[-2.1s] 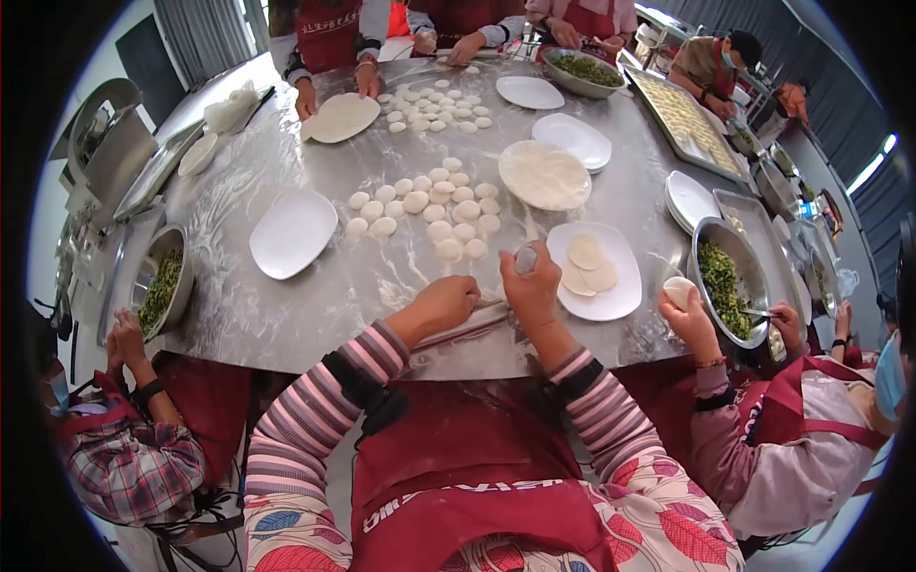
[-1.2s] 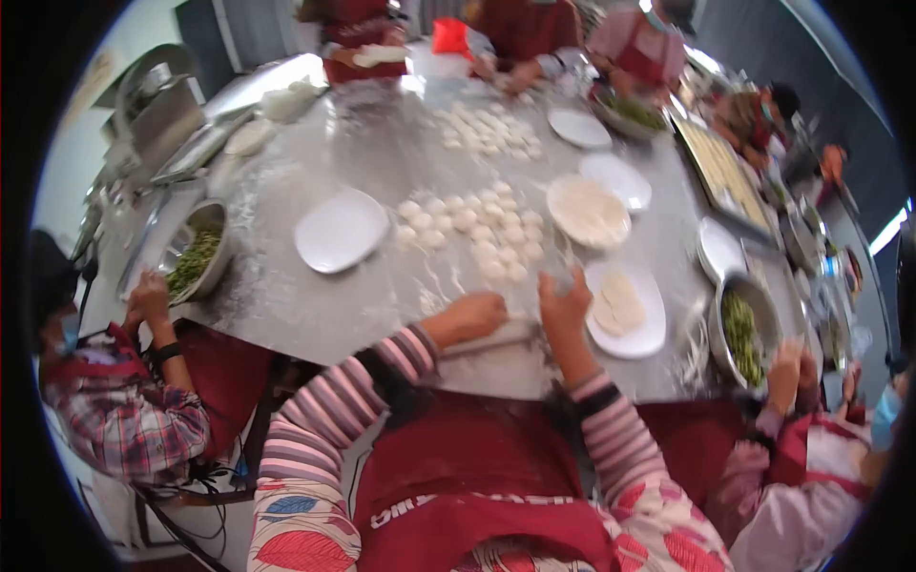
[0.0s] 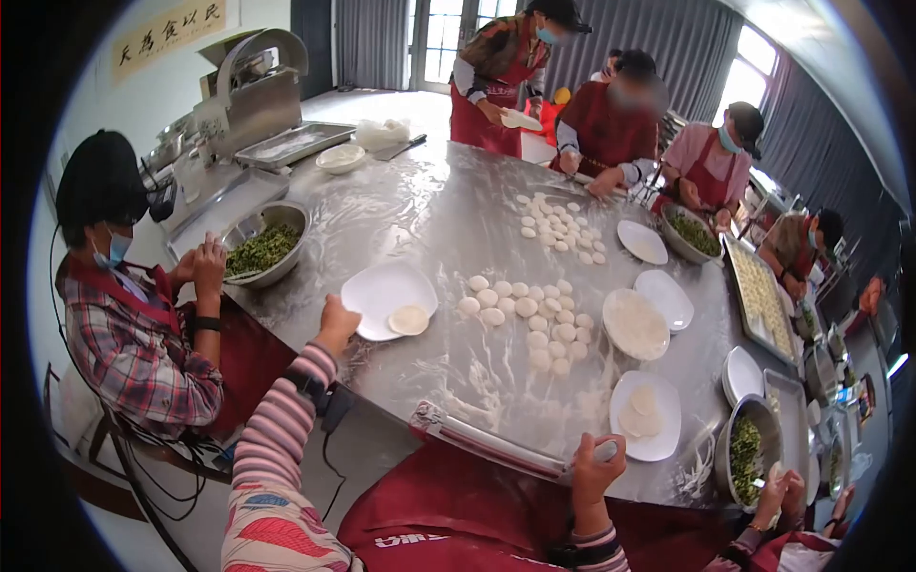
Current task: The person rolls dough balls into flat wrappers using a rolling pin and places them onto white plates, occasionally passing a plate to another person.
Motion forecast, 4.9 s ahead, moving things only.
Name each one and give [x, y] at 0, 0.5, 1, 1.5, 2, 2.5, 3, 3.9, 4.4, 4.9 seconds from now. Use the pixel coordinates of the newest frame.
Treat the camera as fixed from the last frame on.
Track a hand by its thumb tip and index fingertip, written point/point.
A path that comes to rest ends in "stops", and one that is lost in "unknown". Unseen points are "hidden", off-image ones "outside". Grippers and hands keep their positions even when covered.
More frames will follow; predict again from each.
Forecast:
metal rolling pin with upright handle: [497, 448] [500, 443] [511, 442] [513, 443] [523, 443] [525, 437] [520, 444] [533, 429] [531, 435] [514, 450]
round white dough piece: [469, 306] [471, 333] [473, 363] [476, 393] [531, 422] [535, 420] [542, 421] [560, 408] [556, 411] [533, 424]
round white dough piece: [478, 283] [485, 284] [488, 304] [492, 326] stops
round white dough piece: [492, 316] [494, 316] [496, 330] [498, 345] stops
left hand: [356, 311]/[342, 299] [496, 287]/[485, 272] [501, 345]/[502, 321] [492, 383]/[480, 372] [537, 416]/[536, 410] [542, 416]/[540, 411] [530, 413]/[527, 411] stops
right hand: [585, 438]/[596, 445] [584, 430]/[596, 437] [588, 427]/[601, 434] [589, 429]/[601, 431] [587, 417]/[596, 426] [588, 400]/[601, 407] [590, 417]/[595, 422] [588, 384]/[596, 391] [591, 401]/[599, 411] [585, 435]/[597, 438]

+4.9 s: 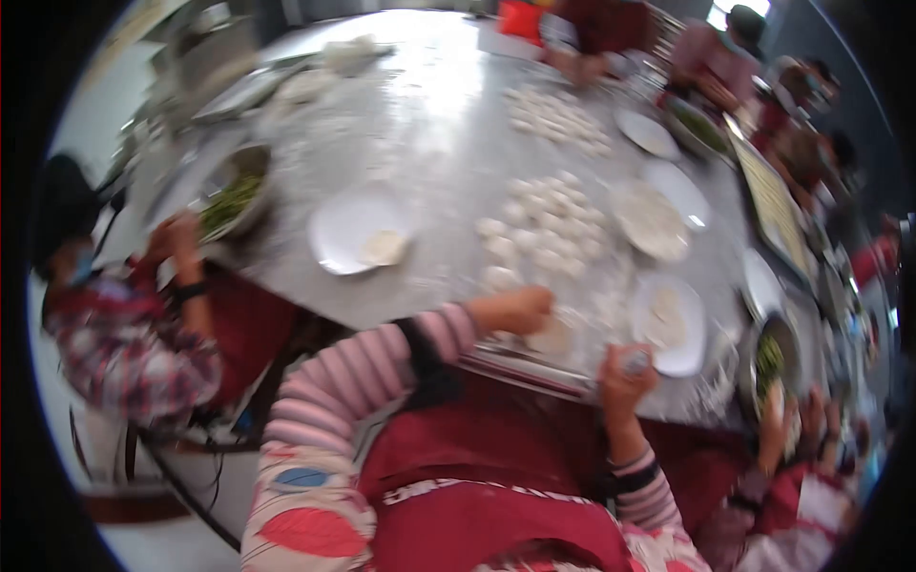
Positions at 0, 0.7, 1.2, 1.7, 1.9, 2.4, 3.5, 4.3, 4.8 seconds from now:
metal rolling pin with upright handle: [530, 369] [543, 341] [536, 356] [529, 362] [515, 361] [515, 353] [527, 359] [537, 360] [538, 356]
white rounded square plate: [361, 229] [361, 229] [361, 229] [361, 229] [361, 229] [386, 230] stops
round white dough piece: [548, 336] [557, 321] [539, 335] [556, 334] [450, 250] [379, 209] stops
round white dough piece: [499, 279] [499, 279] [499, 279] [499, 279] [499, 279] [499, 279] [501, 283] [504, 298] [511, 287]
left hand: [543, 325]/[543, 322] [560, 318]/[552, 313] [552, 317]/[548, 311] [545, 328]/[540, 321] [441, 243]/[434, 240] [347, 258]/[325, 237] [493, 296]/[503, 269] [508, 308]/[507, 283] [521, 288]/[518, 276]
right hand: [608, 348]/[621, 351] [610, 293]/[625, 299] [611, 320]/[629, 325] [611, 332]/[624, 341] [616, 330]/[625, 345] [613, 322]/[623, 336] [612, 326]/[629, 338] [611, 335]/[628, 344] [609, 333]/[627, 341]

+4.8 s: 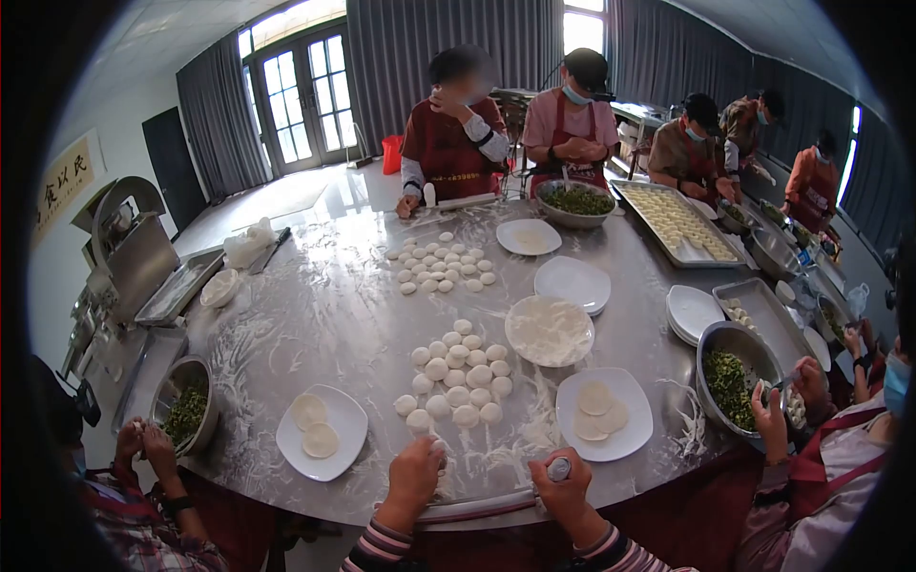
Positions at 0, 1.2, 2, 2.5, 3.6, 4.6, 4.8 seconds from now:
metal rolling pin with upright handle: [472, 508] [482, 495] [480, 486] [476, 507] [480, 490] [473, 511] [463, 516]
round white dough piece: [438, 450] hidden [489, 462] [494, 474] [504, 463] [495, 475] [389, 427]
left hand: [442, 452]/[436, 443] [481, 473]/[474, 470] [482, 466]/[475, 463] [480, 474]/[475, 468] [489, 459]/[485, 453] [482, 483]/[475, 473] [378, 432]/[374, 419]
right hand: [531, 464]/[550, 464] [521, 439]/[539, 443] [515, 423]/[533, 418] [528, 447]/[547, 447] [518, 426]/[536, 422] [533, 461]/[550, 463] [535, 468]/[552, 471]

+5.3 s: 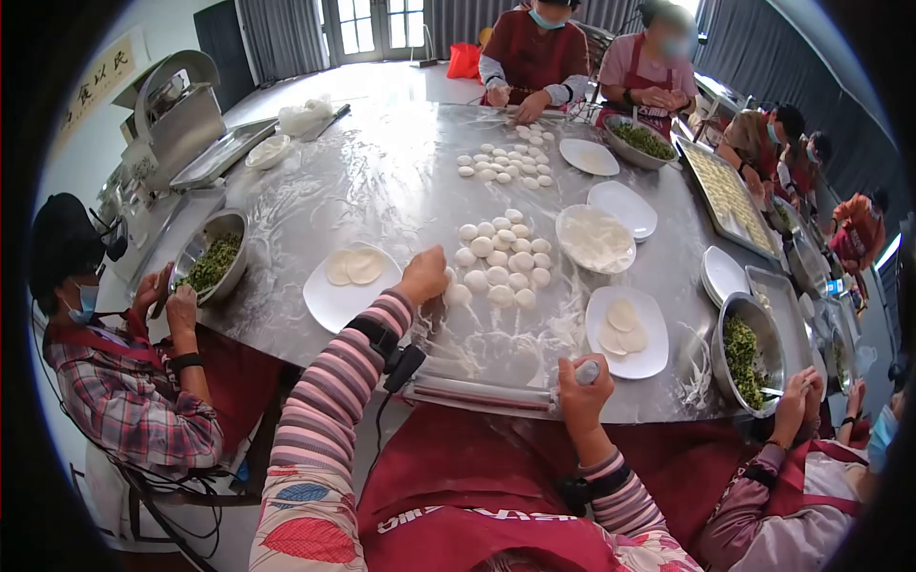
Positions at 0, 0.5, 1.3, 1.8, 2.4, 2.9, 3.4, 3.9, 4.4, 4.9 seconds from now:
metal rolling pin with upright handle: [490, 393] [502, 378] [496, 389] [499, 369] [500, 369] [495, 391] [497, 388] [497, 382] [479, 391] [486, 393]
round white dough piece: [447, 276] [509, 357] [504, 368] [513, 352] [517, 350] [511, 364] [512, 367] [511, 360] [424, 310] [382, 293]
left hand: [445, 268]/[438, 257] [507, 351]/[502, 346] [502, 351]/[499, 349] [509, 350]/[505, 345] [511, 344]/[505, 341] [502, 348]/[495, 346] [508, 353]/[505, 351] [501, 354]/[494, 356] [414, 299]/[411, 296] [469, 306]/[462, 292]
right hand: [560, 362]/[577, 369] [561, 334]/[576, 342] [562, 346]/[578, 348] [557, 313]/[573, 312] [558, 314]/[576, 312] [564, 350]/[581, 349] [562, 350]/[580, 347] [562, 337]/[577, 336] [562, 359]/[576, 366] [564, 359]/[577, 367]

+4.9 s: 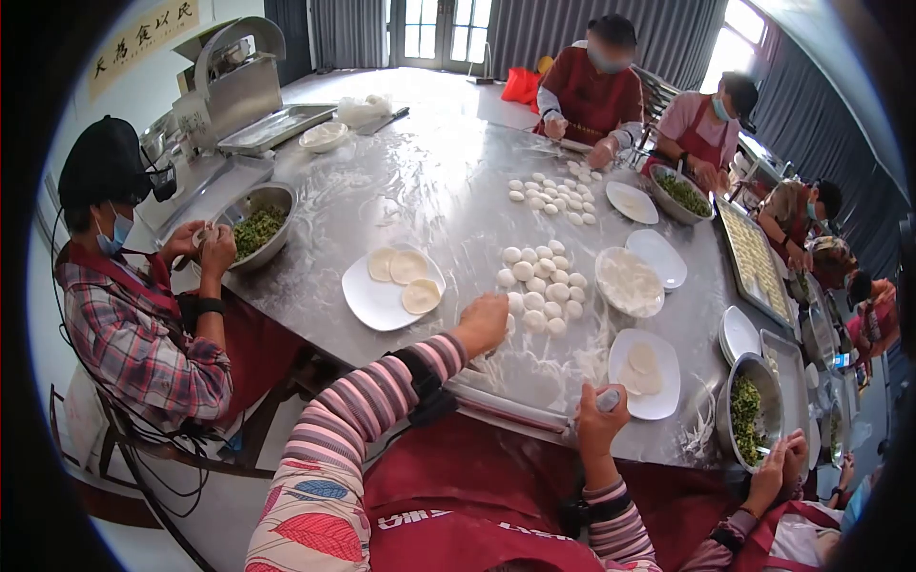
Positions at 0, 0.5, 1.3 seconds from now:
metal rolling pin with upright handle: [507, 409] [527, 382] [528, 381]
round white dough piece: [505, 325] [518, 339] [538, 364]
left hand: [504, 324]/[499, 309] [537, 365]/[535, 362] [540, 367]/[536, 362]
right hand: [586, 388]/[597, 397] [585, 337]/[600, 344] [587, 335]/[603, 333]

